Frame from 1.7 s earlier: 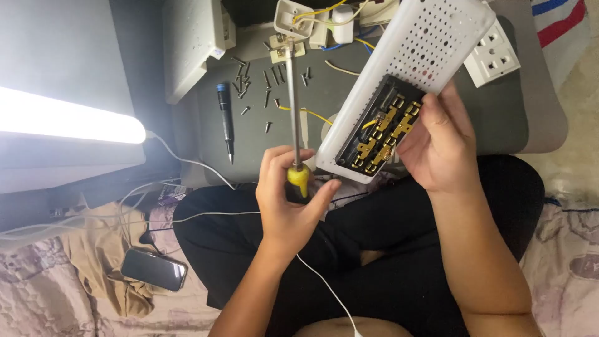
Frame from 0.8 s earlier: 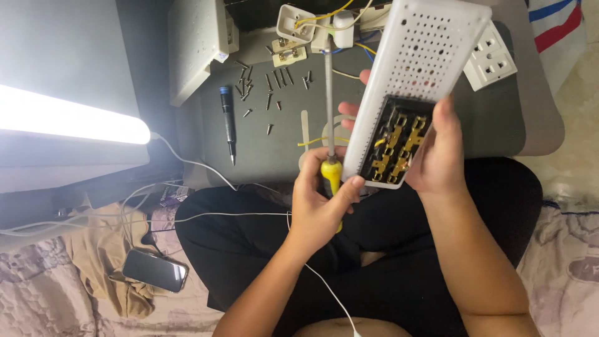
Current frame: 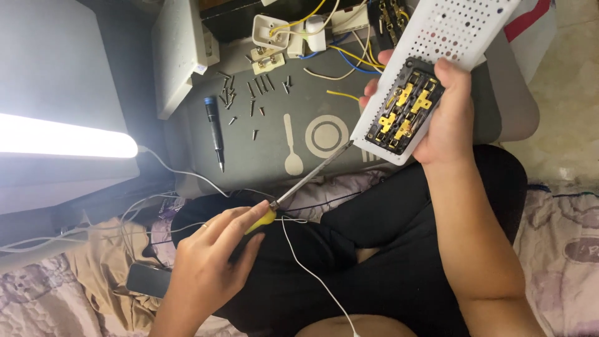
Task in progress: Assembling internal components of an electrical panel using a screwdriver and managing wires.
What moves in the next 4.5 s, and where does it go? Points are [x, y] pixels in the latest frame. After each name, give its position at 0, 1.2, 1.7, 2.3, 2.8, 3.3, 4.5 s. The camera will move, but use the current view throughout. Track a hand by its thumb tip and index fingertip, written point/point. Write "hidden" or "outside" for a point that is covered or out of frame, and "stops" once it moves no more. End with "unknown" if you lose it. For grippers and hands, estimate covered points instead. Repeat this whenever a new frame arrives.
white perforated panel with black socket block: [429, 69] [405, 92] [399, 95] [390, 103] [386, 105] [380, 109] [381, 108]
yellow and black handled screwdriver: [279, 202] [294, 191] [291, 195] [293, 205] [291, 201] [288, 207] [292, 210]
left hand: [259, 233]/[264, 206] [271, 226]/[289, 191] [279, 224]/[269, 212] [289, 230]/[271, 224] [290, 222]/[276, 221] [283, 215]/[285, 227] [293, 216]/[290, 230]
right hand: [438, 63]/[392, 56] [387, 111]/[371, 80] [381, 117]/[367, 86] [371, 123]/[358, 90] [368, 124]/[358, 89] [362, 129]/[351, 93] [363, 132]/[352, 94]

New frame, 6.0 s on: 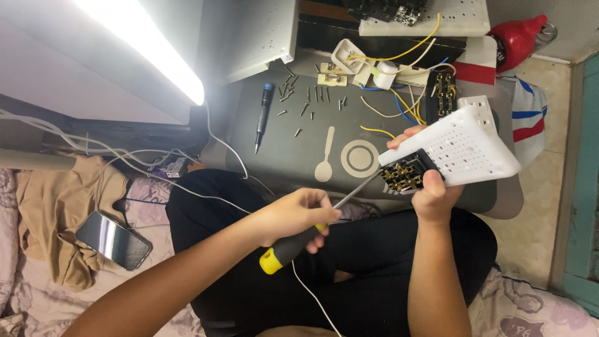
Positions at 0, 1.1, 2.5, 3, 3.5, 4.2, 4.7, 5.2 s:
white perforated panel with black socket block: [445, 154] [451, 150] [442, 139] [456, 141] [467, 140] [480, 149] [479, 149] [467, 153]
yellow and black handled screwdriver: [324, 217] [326, 216] hidden hidden [312, 263] [315, 216] [316, 215] [307, 215]
left hand: [340, 213]/[333, 221] [345, 198]/[344, 212] unknown
right hand: [428, 171]/[450, 122] [432, 166]/[459, 122] [408, 155]/[423, 120] [417, 157]/[425, 123] [425, 158]/[428, 119] [424, 168]/[440, 131] [418, 167]/[438, 133] [406, 176]/[412, 136]

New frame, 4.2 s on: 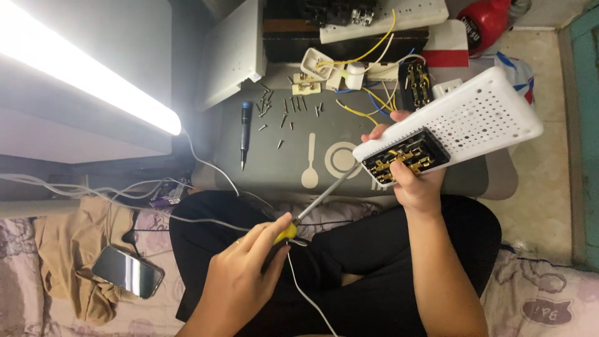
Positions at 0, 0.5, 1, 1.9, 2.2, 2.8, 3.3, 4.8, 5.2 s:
white perforated panel with black socket block: [444, 132] [443, 132] [432, 138] [408, 149] [409, 137] [431, 112] [411, 120] stops
yellow and black handled screwdriver: [296, 222] [298, 220] [290, 222] [295, 231] [301, 226] [339, 148] [344, 148] [342, 157] [341, 155]
left hand: [283, 246]/[289, 218] [286, 244]/[291, 216] [273, 235]/[285, 224] [290, 234]/[302, 227] [300, 221]/[312, 223] [348, 167]/[341, 155] [342, 162]/[338, 159] [340, 171]/[335, 159] [341, 167]/[333, 161]
right hand: [393, 159]/[404, 120] [388, 158]/[402, 122] [376, 169]/[377, 129] [361, 172]/[360, 137] [362, 164]/[370, 124] [389, 138]/[403, 104] [368, 145]/[372, 112] [364, 152]/[368, 110] [366, 152]/[371, 114]

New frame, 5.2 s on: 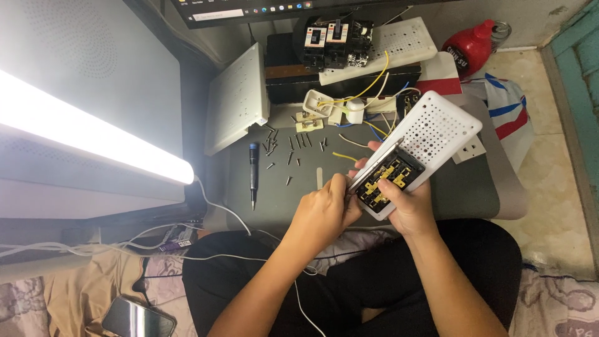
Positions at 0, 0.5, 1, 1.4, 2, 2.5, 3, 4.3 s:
yellow and black handled screwdriver: [350, 189] [351, 188] [326, 179] [349, 193] [349, 199] stops
left hand: [352, 201]/[343, 196] [351, 198]/[345, 192] [334, 185]/[335, 185] [383, 216]/[350, 188] [378, 212]/[349, 200] [378, 208]/[347, 200] [375, 210]/[344, 203] [382, 216]/[346, 205]
right hand: [375, 186]/[375, 148] [377, 183]/[375, 147] [370, 193]/[369, 149] [372, 197]/[372, 150] [375, 197]/[363, 152] [374, 194]/[367, 151] [382, 191]/[376, 152] [391, 188]/[363, 154]

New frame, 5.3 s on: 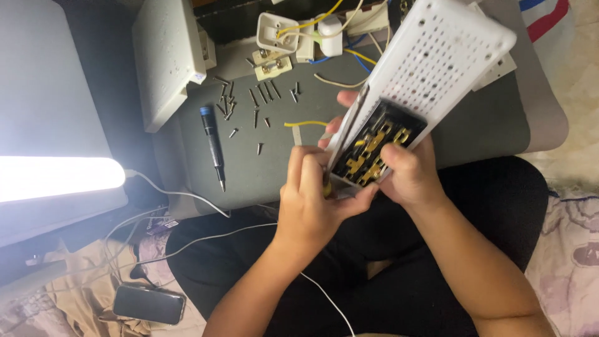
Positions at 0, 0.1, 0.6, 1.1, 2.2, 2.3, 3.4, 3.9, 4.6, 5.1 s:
white perforated panel with black socket block: [415, 98] [417, 88] [423, 80] [420, 86] [479, 124] [483, 128] [414, 91] [427, 94] stops
yellow and black handled screwdriver: [331, 167] [321, 159] [283, 154] [319, 160] [293, 169] [295, 168] [325, 167] stops
left hand: [374, 183]/[328, 165] [364, 179]/[323, 160] [310, 146]/[313, 142] [347, 165]/[340, 158] [324, 167]/[334, 157] [325, 168]/[336, 158] [351, 166]/[344, 155] [359, 181]/[343, 162] stops
right hand: [383, 146]/[350, 96] [395, 134]/[368, 83] [417, 110]/[383, 70] [413, 114]/[379, 77] [504, 165]/[486, 111] [505, 169]/[490, 117] [408, 114]/[371, 82] [402, 137]/[378, 86] [407, 140]/[382, 88] [405, 142]/[383, 88]

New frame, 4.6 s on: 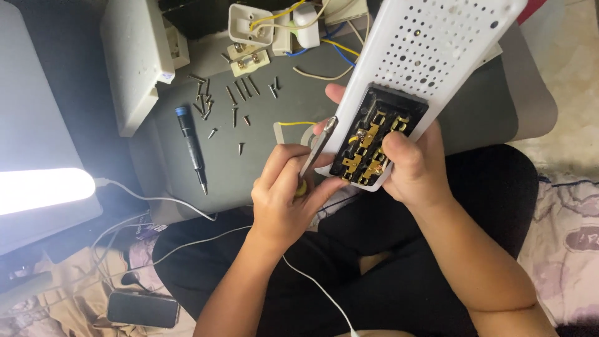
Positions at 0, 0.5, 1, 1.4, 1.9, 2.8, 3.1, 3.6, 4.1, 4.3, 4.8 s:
white perforated panel with black socket block: [410, 88] [411, 85] [411, 88] [411, 89] [414, 90] [400, 81] [407, 78] [412, 78] [374, 99] [340, 115] [325, 130]
yellow and black handled screwdriver: [305, 170] [304, 169] [303, 170] [305, 172] [306, 172] [303, 168] [289, 163] [276, 161] [255, 163] [243, 161] [248, 158]
left hand: [342, 178]/[323, 162] [341, 178]/[323, 163] [341, 180]/[324, 162] [343, 182]/[323, 164] [345, 182]/[325, 158] [338, 177]/[325, 158] [306, 157]/[319, 152] [306, 163]/[313, 165] [295, 167]/[294, 164] [283, 167]/[287, 167] [289, 164]/[288, 160]
right hand: [384, 137]/[360, 81] [383, 139]/[362, 81] [386, 141]/[356, 84] [387, 141]/[354, 87] [388, 144]/[346, 91] [390, 118]/[347, 86] [396, 115]/[356, 78] [407, 122]/[364, 76] [356, 149]/[329, 105] [333, 162]/[309, 125] [321, 178]/[313, 140]

